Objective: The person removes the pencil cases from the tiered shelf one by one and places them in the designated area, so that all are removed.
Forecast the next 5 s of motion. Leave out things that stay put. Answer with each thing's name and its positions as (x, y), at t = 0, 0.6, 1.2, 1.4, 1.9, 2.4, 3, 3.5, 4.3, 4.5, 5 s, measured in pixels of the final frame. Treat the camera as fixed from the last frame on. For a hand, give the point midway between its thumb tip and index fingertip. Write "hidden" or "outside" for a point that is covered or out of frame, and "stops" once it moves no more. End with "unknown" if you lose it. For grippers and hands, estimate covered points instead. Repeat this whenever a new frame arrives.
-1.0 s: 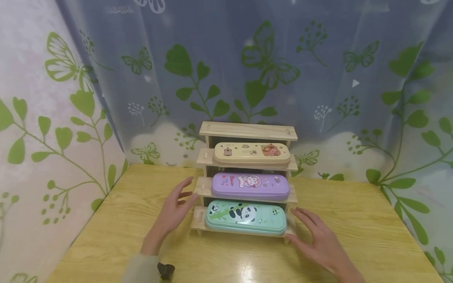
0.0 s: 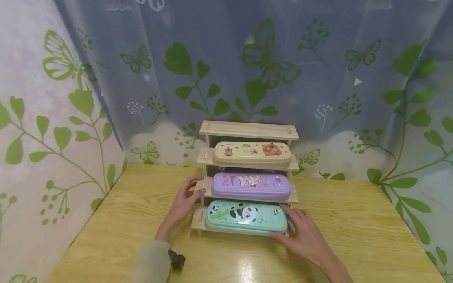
mint green panda pencil case: (246, 217) (256, 221) (266, 226) (270, 227) (283, 226) (300, 208) (324, 197) (341, 198) (349, 202) (348, 206) (339, 204)
right hand: (273, 215) (280, 222) (288, 225) (294, 226) (306, 229) (325, 221) (345, 216) (360, 219) (366, 216) (363, 215) (349, 215)

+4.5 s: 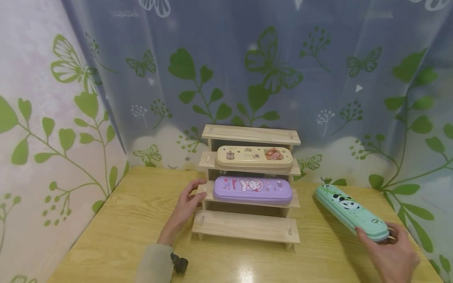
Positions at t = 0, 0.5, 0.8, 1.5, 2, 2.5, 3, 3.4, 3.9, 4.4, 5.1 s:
mint green panda pencil case: (350, 211) (340, 209) (333, 210) (321, 210) stops
purple bunny pencil case: (253, 190) (253, 190) (253, 190) (253, 190) (253, 190) (253, 190) (253, 190) (252, 190) (252, 191) (253, 196) (259, 200)
right hand: (365, 221) (351, 220) (343, 224) (326, 228) (325, 213) (304, 200) (289, 192) (280, 188) (277, 191) (279, 196) (282, 203)

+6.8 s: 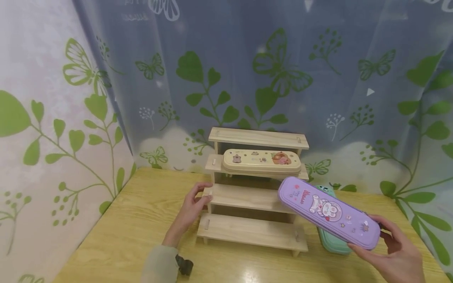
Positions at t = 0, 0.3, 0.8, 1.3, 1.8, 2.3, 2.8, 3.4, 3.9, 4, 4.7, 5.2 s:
purple bunny pencil case: (328, 213) (348, 214) (370, 209) (374, 212) (376, 218) (376, 221) (366, 219) (363, 220) stops
right hand: (353, 225) (372, 230) (390, 225) (393, 228) (392, 231) (390, 235) (373, 234) (371, 241) (371, 234) (373, 229) (344, 197) (327, 180)

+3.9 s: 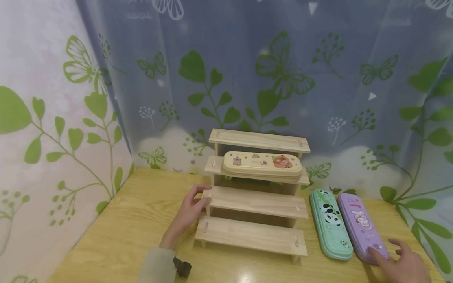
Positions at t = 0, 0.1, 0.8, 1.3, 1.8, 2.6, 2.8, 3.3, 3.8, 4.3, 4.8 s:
cream yellow cartoon pencil case: (263, 164) (263, 164) (263, 164) (263, 164) (263, 164) (262, 164) (261, 165) (260, 169) (259, 172) (266, 172) (285, 172)
right hand: (372, 240) (373, 235) (345, 202) (328, 185) (306, 169) (287, 165) (286, 167) (286, 170) (282, 176) (290, 179) (309, 185)

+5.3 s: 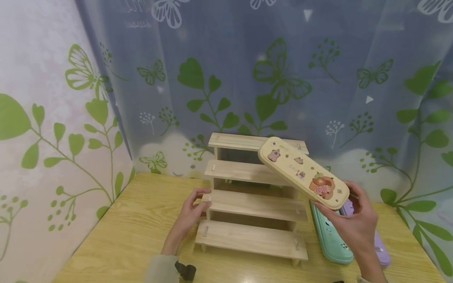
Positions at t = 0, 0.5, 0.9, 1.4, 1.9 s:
cream yellow cartoon pencil case: (303, 173) (327, 171) (347, 176) (368, 188) (384, 201)
right hand: (324, 192) (344, 194) (362, 200) (379, 210) (396, 218)

